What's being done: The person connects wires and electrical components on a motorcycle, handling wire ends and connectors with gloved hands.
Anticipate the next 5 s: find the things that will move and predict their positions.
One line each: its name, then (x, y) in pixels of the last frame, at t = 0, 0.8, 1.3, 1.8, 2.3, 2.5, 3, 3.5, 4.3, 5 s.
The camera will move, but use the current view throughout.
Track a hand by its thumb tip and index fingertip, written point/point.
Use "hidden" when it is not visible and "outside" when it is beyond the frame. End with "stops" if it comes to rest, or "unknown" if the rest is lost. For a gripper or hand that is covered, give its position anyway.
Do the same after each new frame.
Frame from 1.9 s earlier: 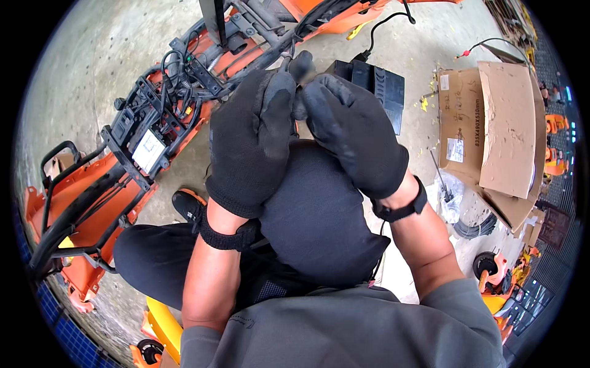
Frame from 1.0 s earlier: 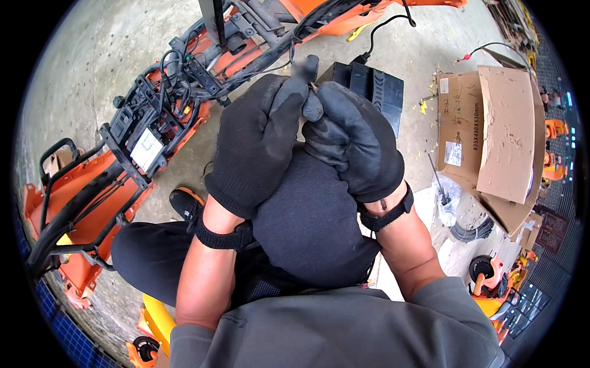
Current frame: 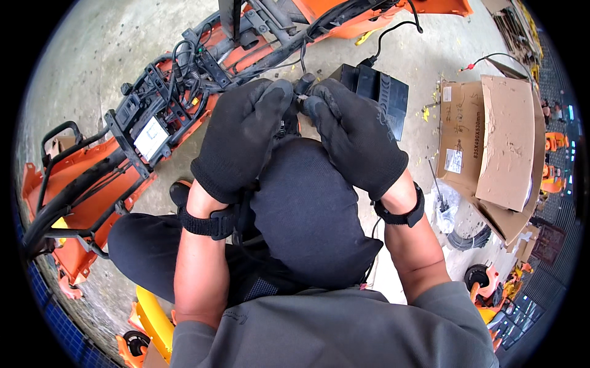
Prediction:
black connector cable with yellow plug: (303, 86) (310, 86) (297, 103) (288, 105) (280, 91) (277, 83) (290, 83) (293, 94) (294, 96) (257, 64)
small metal blade: (303, 98) (314, 98) (325, 119) hidden hidden hidden hidden hidden hidden hidden
left hand: (283, 116)/(289, 91) (297, 114)/(299, 105) (278, 124)/(284, 113) (263, 123)/(277, 107) (261, 108)/(271, 80) (259, 107)/(268, 73) (280, 97)/(284, 78) (272, 107)/(279, 78) (271, 93)/(275, 89) (245, 91)/(250, 63)
right hand: (313, 106)/(313, 99) (320, 110)/(308, 111) (335, 126)/(320, 109) (308, 114)/(292, 94) (297, 96)/(287, 69) (291, 82)/(287, 65) (295, 89)/(315, 92) (294, 100)/(290, 70) (308, 96)/(311, 82) (325, 64)/(312, 35)

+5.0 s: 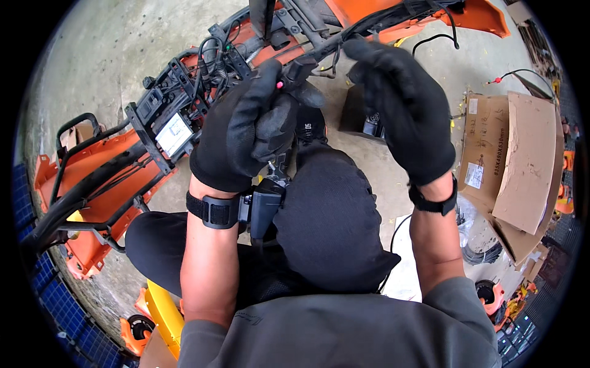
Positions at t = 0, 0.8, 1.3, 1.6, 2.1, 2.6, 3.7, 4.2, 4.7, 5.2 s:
black connector cable with yellow plug: (293, 74) (286, 68) (295, 71) (296, 80) (297, 82) (293, 63) (279, 78) (288, 75) (296, 77) (291, 83)
small metal blade: hidden (303, 83) (305, 85) (307, 91) (308, 89) hidden (291, 83) (298, 78) (308, 79) (298, 88)
left hand: (280, 102)/(285, 71) (271, 101)/(273, 67) (287, 109)/(288, 65) (276, 119)/(288, 77) (293, 126)/(295, 77) (305, 91)/(297, 68) (280, 101)/(273, 87) (290, 99)/(279, 91) (301, 100)/(286, 95) (292, 106)/(280, 102)
right hand: (366, 82)/(355, 49) (320, 100)/(317, 96) (327, 100)/(318, 96) (322, 106)/(316, 104) (313, 104)/(316, 81) (318, 88)/(313, 66) (308, 99)/(302, 74) (309, 92)/(312, 77) (315, 95)/(321, 81) (309, 102)/(313, 85)

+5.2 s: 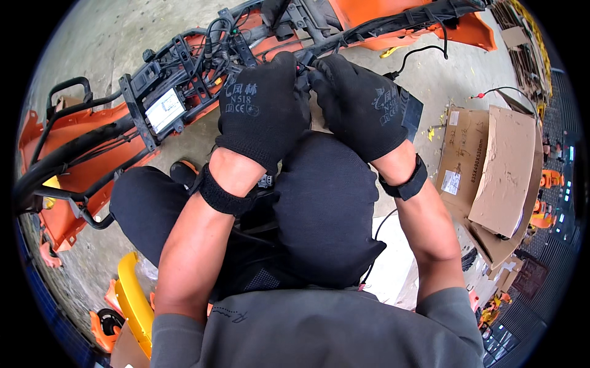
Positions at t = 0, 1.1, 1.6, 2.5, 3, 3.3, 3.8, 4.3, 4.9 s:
black connector cable with yellow plug: (302, 63) (325, 63) (320, 72) (326, 72) (328, 85) (320, 88) (307, 94) (317, 82) (318, 80)
small metal blade: (310, 67) (333, 66) (328, 82) hidden hidden hidden hidden hidden hidden
left hand: (300, 84)/(290, 78) (319, 88)/(312, 73) (312, 90)/(300, 89) (311, 92)/(306, 86) (319, 105)/(309, 99) (313, 102)/(310, 82) (287, 107)/(302, 80) (306, 97)/(309, 74) (312, 93)/(315, 73)
right hand: (318, 81)/(323, 67) (337, 75)/(343, 78) (335, 89)/(341, 82) (335, 88)/(347, 83) (354, 86)/(362, 85) (363, 90)/(354, 78) (325, 108)/(314, 76) (324, 96)/(318, 76) (330, 77)/(315, 73)

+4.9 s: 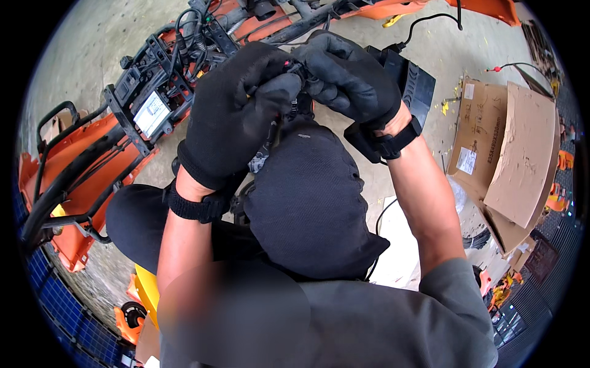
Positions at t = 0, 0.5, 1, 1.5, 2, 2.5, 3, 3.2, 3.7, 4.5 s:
black connector cable with yellow plug: (293, 67) (304, 92) (299, 89) (300, 83) (260, 105) (312, 48) (315, 59) (313, 62) (316, 70) (315, 80)
small metal blade: hidden (329, 112) (325, 104) (321, 95) (344, 80) (365, 68) (325, 74) (320, 79) (320, 87) hidden
left hand: (284, 87)/(287, 61) (295, 106)/(304, 71) (289, 105)/(298, 66) (293, 100)/(303, 48) (247, 110)/(278, 68) (307, 56)/(326, 55) (309, 74)/(322, 64) (307, 74)/(320, 66) (309, 84)/(310, 80) (303, 96)/(299, 89)
right hand: (310, 61)/(292, 57) (320, 75)/(307, 110) (295, 105)/(283, 72) (306, 101)/(290, 64) (299, 78)/(293, 70) (371, 86)/(365, 54) (331, 88)/(328, 85) (326, 95)/(324, 98) (325, 101)/(326, 99) (318, 102)/(307, 112)

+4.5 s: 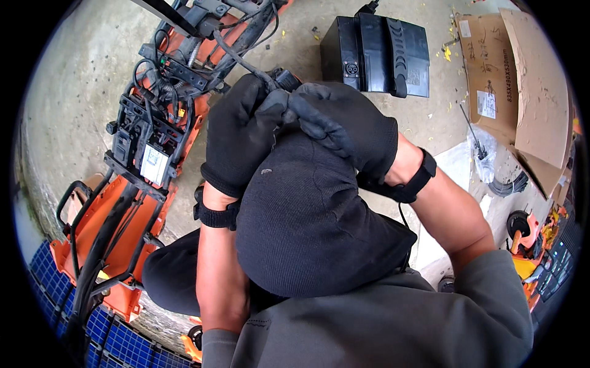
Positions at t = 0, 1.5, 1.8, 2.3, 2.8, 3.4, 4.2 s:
black connector cable with yellow plug: (286, 81) (280, 81) (281, 77) (281, 62) (290, 51) (288, 55) (253, 77)
left hand: (279, 104)/(274, 97) (271, 105)/(272, 95) (277, 104)/(266, 105) (278, 92)/(268, 102) (291, 88)/(294, 81) (289, 112)/(293, 79) (264, 126)/(242, 78)
right hand: (297, 106)/(290, 118) (295, 102)/(297, 112) (293, 99)/(292, 110) (295, 84)/(309, 89) (305, 73)/(325, 70) (305, 74)/(320, 64) (303, 64)/(276, 37)

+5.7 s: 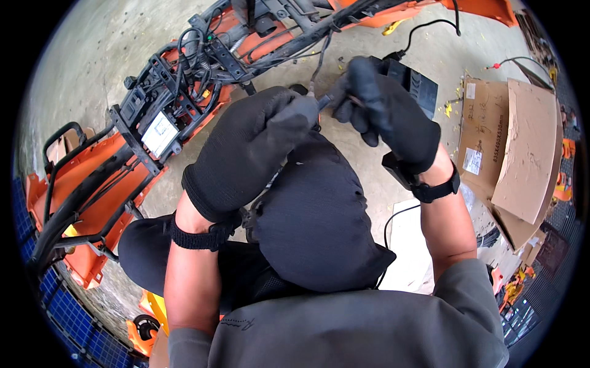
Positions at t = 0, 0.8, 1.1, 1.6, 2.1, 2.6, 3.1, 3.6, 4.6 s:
black connector cable with yellow plug: (321, 101) (305, 108) (306, 100) (295, 91) (274, 65) (274, 91) (283, 92) (252, 75) (292, 43)
small metal blade: (354, 98) hidden hidden hidden hidden hidden hidden (324, 59) hidden
left hand: (311, 125)/(305, 111) (311, 127)/(301, 106) (303, 116)/(302, 95) (295, 116)/(290, 110) (254, 96)/(249, 50) (242, 77)/(258, 77) (258, 78)/(270, 73) (270, 91)/(266, 63) (202, 65)/(276, 37)
right hand: (351, 74)/(335, 96) (313, 117)/(301, 74) (303, 119)/(295, 82) (346, 92)/(325, 70) (293, 75)/(284, 59) (299, 100)/(285, 77) (308, 102)/(296, 79) (322, 73)/(306, 40) (318, 58)/(305, 39)

